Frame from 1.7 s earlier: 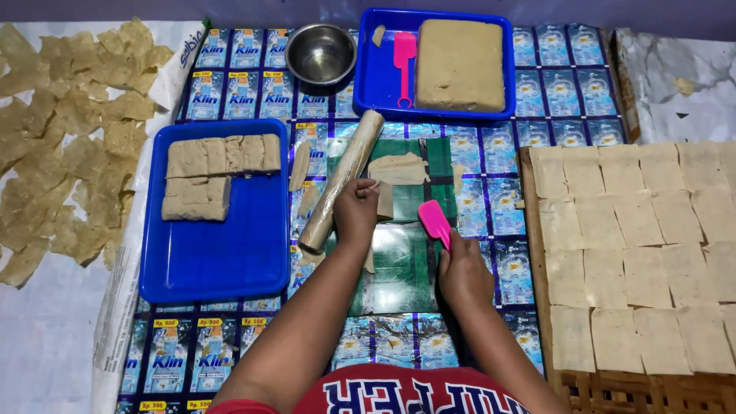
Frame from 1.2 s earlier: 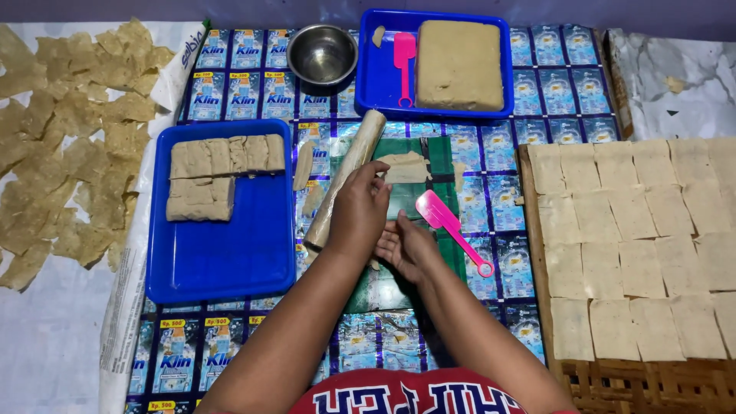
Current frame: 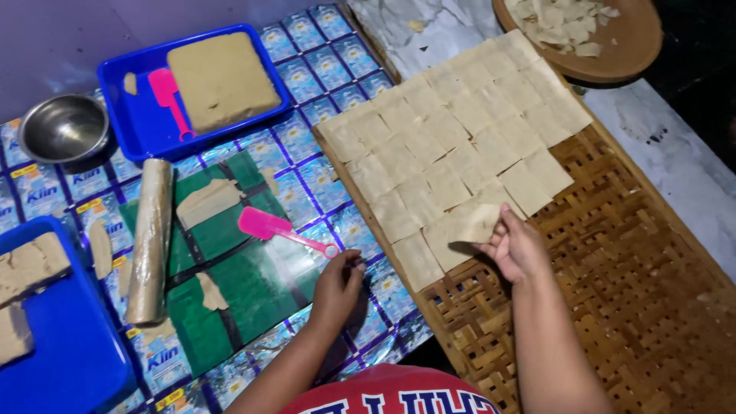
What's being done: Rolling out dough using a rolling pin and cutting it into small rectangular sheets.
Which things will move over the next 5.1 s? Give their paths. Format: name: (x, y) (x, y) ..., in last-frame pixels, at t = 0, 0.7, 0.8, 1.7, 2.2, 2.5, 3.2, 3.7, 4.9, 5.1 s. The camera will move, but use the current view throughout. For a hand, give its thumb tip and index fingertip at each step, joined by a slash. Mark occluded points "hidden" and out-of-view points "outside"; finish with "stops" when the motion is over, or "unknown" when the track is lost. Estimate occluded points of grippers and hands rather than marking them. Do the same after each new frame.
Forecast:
pink plastic spatula: (285, 233) (285, 233) (285, 233) (285, 233) (297, 235) (297, 238) (234, 173) (203, 177) (142, 167) (142, 167)
thin rectangular dough sheet: (474, 223) (558, 151) (560, 155) (563, 173) (563, 173) (563, 173) hidden hidden hidden hidden
thin rectangular dough sheet: (208, 202) (208, 202) (208, 202) (208, 202) (208, 202) (208, 202) (231, 210) (226, 216) (217, 218) (212, 219)
left hand: (362, 270)/(362, 254) (370, 267)/(371, 252) (371, 267)/(372, 252) (351, 264)/(359, 254) (292, 264)/(308, 271) (213, 282)/(220, 272) (183, 222)/(186, 200) (192, 227)/(191, 222) (148, 268)/(102, 245) (160, 257)/(127, 228)
right hand: (508, 209)/(499, 215) (600, 145)/(593, 145) (602, 150)/(591, 149) (616, 183)/(608, 179) (324, 254)/(334, 242) (310, 252)/(317, 242) (258, 177)/(265, 178) (253, 185)/(263, 186) (270, 193)/(257, 181) (250, 205)/(241, 202)

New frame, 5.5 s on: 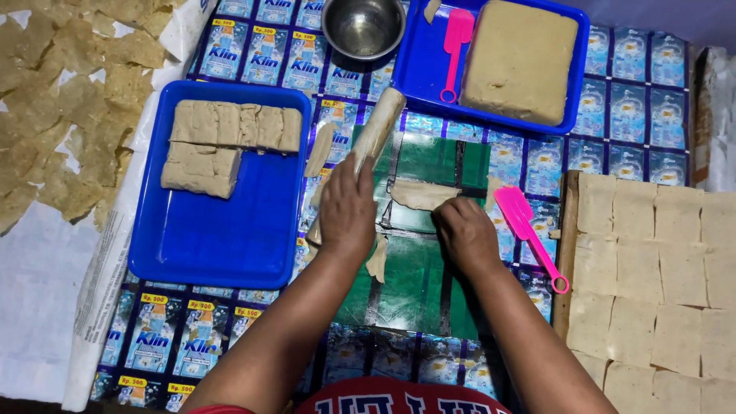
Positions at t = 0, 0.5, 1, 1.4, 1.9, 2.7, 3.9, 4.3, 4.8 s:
plastic-wrapped rolling pin: (358, 163) (419, 185) (419, 182) (418, 189) (416, 201) (413, 212) (413, 230) (425, 202) (424, 222)
thin rectangular dough sheet: (423, 194) (416, 224) stops
left hand: (369, 202)/(366, 159) (387, 207)/(404, 169) (385, 140)/(374, 154) (384, 147)/(374, 154) (375, 170)/(377, 144) (376, 180)/(372, 154) (378, 219)/(373, 186) (385, 148)/(381, 117) (411, 220)/(394, 176)
right hand: (438, 221)/(437, 215) (463, 152)/(469, 148) (465, 162)/(471, 165) (462, 177)/(468, 174) (459, 185)/(460, 147) (454, 189)/(456, 157) (455, 220)/(469, 188) (468, 159)/(476, 120) (461, 207)/(478, 172)

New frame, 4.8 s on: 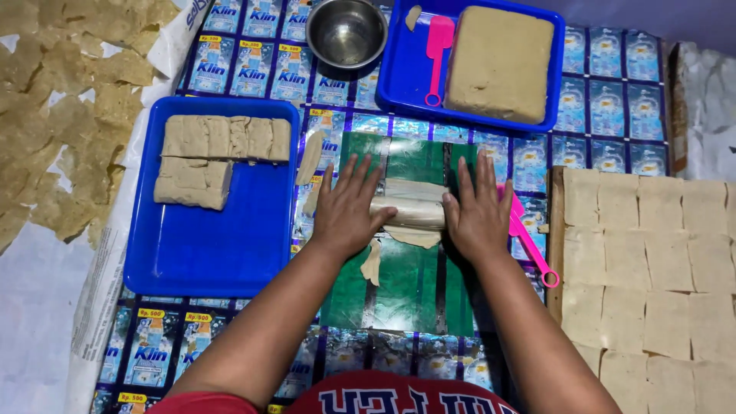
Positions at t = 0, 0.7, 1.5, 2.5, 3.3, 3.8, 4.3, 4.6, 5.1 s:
plastic-wrapped rolling pin: (412, 213) (348, 164) (333, 164) stops
pink plastic spatula: (524, 236) (514, 247) (458, 209) (463, 242) (421, 264) (356, 258) (415, 298) (334, 328) (386, 318)
left hand: (398, 210)/(380, 169) (341, 227)/(314, 199) (338, 228)/(320, 207) (337, 228)/(321, 206) (337, 228)/(321, 207) (336, 229)/(321, 208) (335, 231)/(320, 208) (336, 234)/(320, 211) (334, 237)/(318, 215)
right hand: (446, 196)/(460, 161) (493, 213)/(493, 206) (456, 185)/(449, 187) (475, 211)/(478, 210) (444, 219)/(433, 217) (418, 218)/(429, 214) (440, 234)/(458, 245) (387, 259)/(409, 257) (426, 239)/(451, 245)

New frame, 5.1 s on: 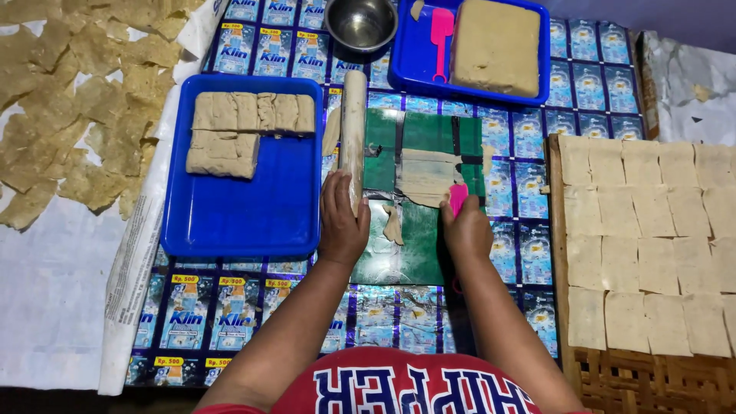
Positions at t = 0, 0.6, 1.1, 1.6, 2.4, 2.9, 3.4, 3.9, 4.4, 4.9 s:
pink plastic spatula: (459, 215) (453, 213) (469, 213) (458, 202) (414, 205) (407, 198) (412, 224) (489, 210) (481, 151) (475, 163)
right hand: (442, 205)/(464, 211) (451, 220)/(458, 217) (466, 212)/(475, 215) (456, 201)/(467, 199) (412, 186)/(420, 190) (404, 176)/(413, 178) (408, 221)/(417, 213) (481, 205)/(468, 192) (483, 157)/(488, 159) (475, 173)/(482, 178)

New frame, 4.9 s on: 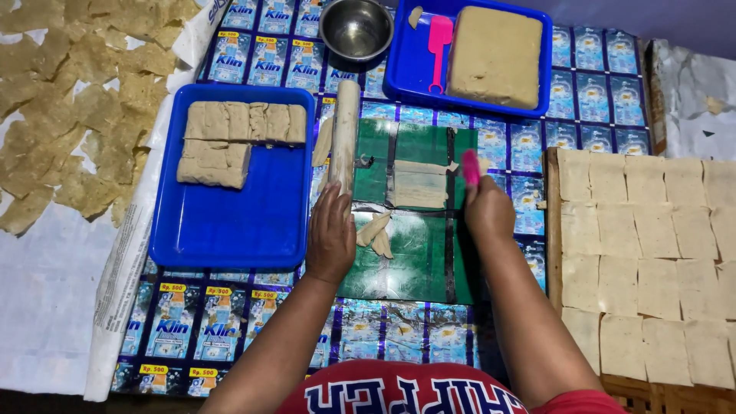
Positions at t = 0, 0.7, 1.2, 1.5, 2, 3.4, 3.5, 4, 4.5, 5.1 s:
pink plastic spatula: (473, 177) (456, 214) (445, 200) (460, 209) (462, 218) (462, 218) (462, 218) (462, 218) (462, 218) (485, 227)
thin rectangular dough sheet: (420, 186) (430, 190) (416, 193) (399, 186) (485, 248) outside outside outside outside hidden
small ragged dough scrap: (377, 236) (377, 236) (377, 236) (377, 236) (377, 236) (377, 236) (377, 236) (377, 236) (377, 236) (410, 238)
left hand: (351, 213)/(349, 193) (408, 183)/(418, 182) (408, 179)/(409, 185) (395, 173)/(395, 168) (464, 231)/(469, 223) (654, 358)/(648, 313) (654, 360)/(649, 313) (654, 359)/(655, 314) (645, 346)/(648, 311) (436, 278)/(433, 247)
right hand: (470, 188)/(478, 194) (446, 210)/(446, 225) (445, 227)/(455, 207) (454, 235)/(465, 222) (539, 238)/(492, 231) outside outside outside outside (488, 258)/(498, 245)

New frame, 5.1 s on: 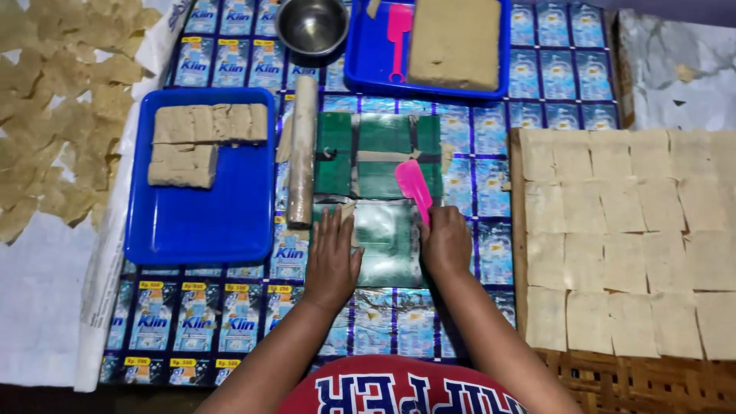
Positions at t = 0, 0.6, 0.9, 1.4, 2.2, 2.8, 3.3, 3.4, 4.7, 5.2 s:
pink plastic spatula: (421, 198) (432, 206) (387, 195) (255, 189) (211, 170) (233, 204) (377, 182) (387, 181) (394, 153) (387, 150)
short scored dough block: (183, 166) (183, 166) (183, 166) (183, 166) (182, 160) (210, 176) (355, 151) (367, 154) (373, 124) (381, 128)
small ragged dough scrap: (344, 213) (385, 182) (370, 167) stops
left hand: (360, 247)/(353, 217) (367, 193)/(380, 174) (347, 203)/(340, 162) (157, 186)/(128, 165) (161, 167)/(139, 157) (157, 174)/(156, 150) (344, 166)/(337, 148) (347, 169)/(344, 156) (347, 97)/(364, 85) (365, 102)/(375, 88)
right hand: (421, 227)/(431, 214) (425, 228)/(432, 220) (382, 212)/(385, 205) (246, 189)/(251, 191) (200, 172)/(201, 174) (230, 223)/(227, 213) (380, 194)/(375, 188) (386, 196)/(386, 191) (372, 154)/(376, 150) (359, 168)/(377, 164)

